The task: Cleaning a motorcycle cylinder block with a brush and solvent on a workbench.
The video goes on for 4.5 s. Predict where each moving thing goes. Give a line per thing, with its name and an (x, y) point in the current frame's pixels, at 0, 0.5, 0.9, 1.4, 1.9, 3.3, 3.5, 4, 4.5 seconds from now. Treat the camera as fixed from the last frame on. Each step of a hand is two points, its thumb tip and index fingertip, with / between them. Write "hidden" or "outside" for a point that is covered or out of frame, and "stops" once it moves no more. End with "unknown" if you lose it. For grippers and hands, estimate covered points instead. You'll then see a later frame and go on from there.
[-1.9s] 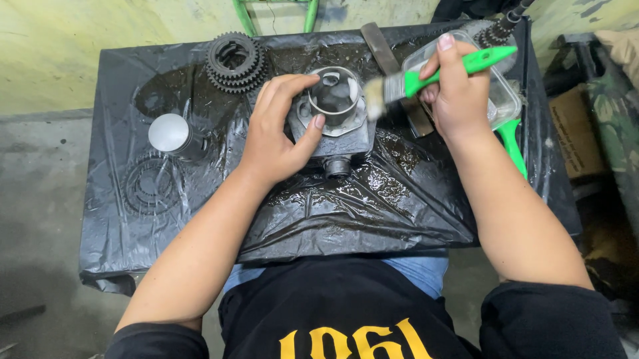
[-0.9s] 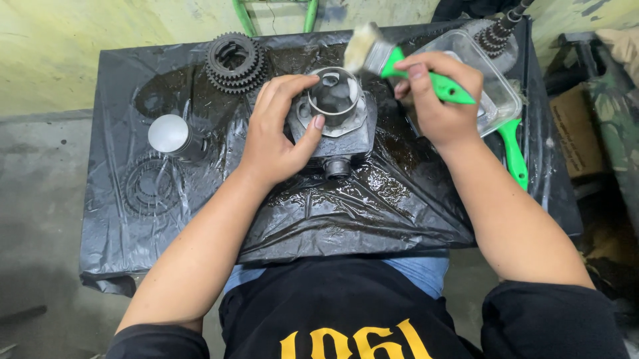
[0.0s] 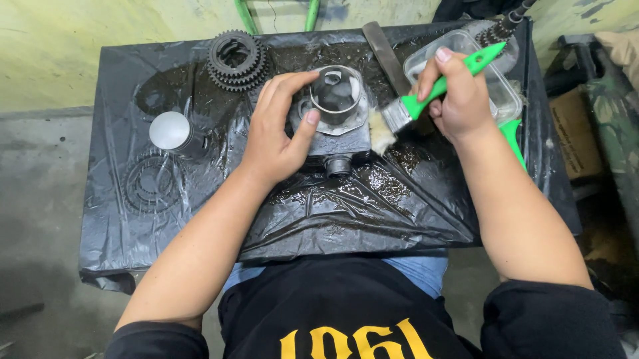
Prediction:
green-handled paintbrush with pale bristles: (434, 93) (439, 81) (440, 80) (441, 76) (440, 80) (441, 84) (442, 83) (436, 80) (433, 88)
left hand: (313, 111)/(316, 79) (286, 97)/(296, 60) (330, 135)/(310, 62) (339, 178)/(319, 63) (333, 171)/(306, 55) (330, 171)/(304, 53) (330, 171)/(308, 56) (332, 168)/(309, 58) (332, 165)/(313, 60)
right hand: (441, 53)/(423, 95) (451, 43)/(426, 81) (459, 40)/(427, 79) (460, 35)/(428, 76) (456, 41)/(429, 81) (455, 50)/(428, 85) (457, 46)/(431, 85) (446, 49)/(420, 81) (438, 72)/(431, 82)

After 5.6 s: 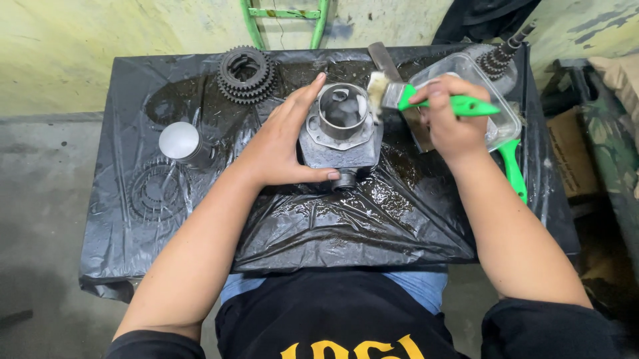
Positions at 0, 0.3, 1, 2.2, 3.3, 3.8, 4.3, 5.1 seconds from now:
green-handled paintbrush with pale bristles: (431, 100) (442, 107) (428, 112) (430, 103) (441, 107) (431, 106) (429, 106) (440, 100)
right hand: (436, 89)/(426, 100) (452, 79)/(426, 112) (428, 95)/(409, 119) (438, 81)/(414, 105) (451, 73)/(432, 115) (436, 65)/(428, 105) (438, 86)/(413, 106) (454, 66)/(425, 101)

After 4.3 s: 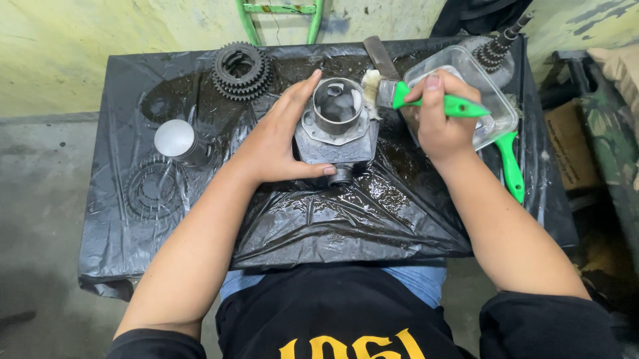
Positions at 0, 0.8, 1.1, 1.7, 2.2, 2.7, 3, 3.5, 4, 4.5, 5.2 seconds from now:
green-handled paintbrush with pale bristles: (424, 99) (436, 93) (435, 98) (435, 92) (436, 94) (437, 93) (437, 94) (437, 99) (434, 103) (434, 99) (434, 88)
right hand: (434, 78)/(409, 100) (450, 58)/(421, 94) (442, 69)/(418, 102) (450, 60)/(420, 93) (446, 59)/(422, 96) (442, 62)/(422, 99) (441, 64)/(420, 100) (443, 67)/(427, 104) (436, 68)/(425, 108) (442, 62)/(429, 99) (448, 55)/(424, 87)

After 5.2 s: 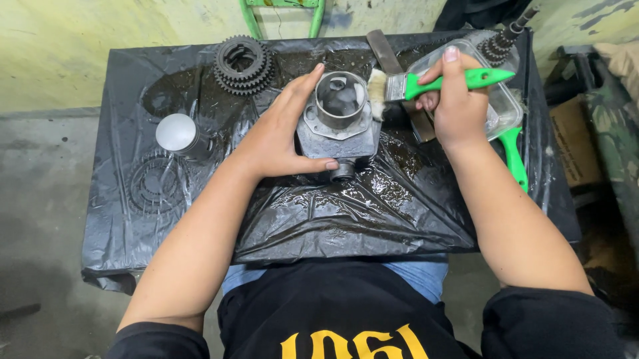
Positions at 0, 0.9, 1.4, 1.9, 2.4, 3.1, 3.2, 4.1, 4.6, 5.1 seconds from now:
green-handled paintbrush with pale bristles: (437, 84) (441, 96) (431, 90) (438, 98) (431, 96) (432, 96) (435, 100) (429, 101) (433, 86) (398, 89)
right hand: (452, 50)/(427, 82) (448, 60)/(432, 99) (442, 65)/(416, 90) (454, 57)/(432, 102) (453, 46)/(429, 93) (446, 71)/(420, 96) (449, 70)/(421, 101) (435, 52)/(426, 96) (436, 59)/(424, 85) (399, 92)/(396, 87)

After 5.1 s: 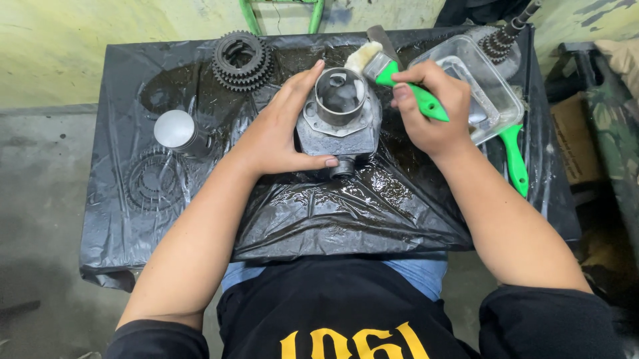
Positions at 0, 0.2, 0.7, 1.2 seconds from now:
green-handled paintbrush with pale bristles: (399, 83) (411, 91) (446, 94) (432, 94)
right hand: (401, 86)/(397, 81) (419, 88)/(406, 91) (462, 75)/(441, 96) (439, 59)/(434, 87)

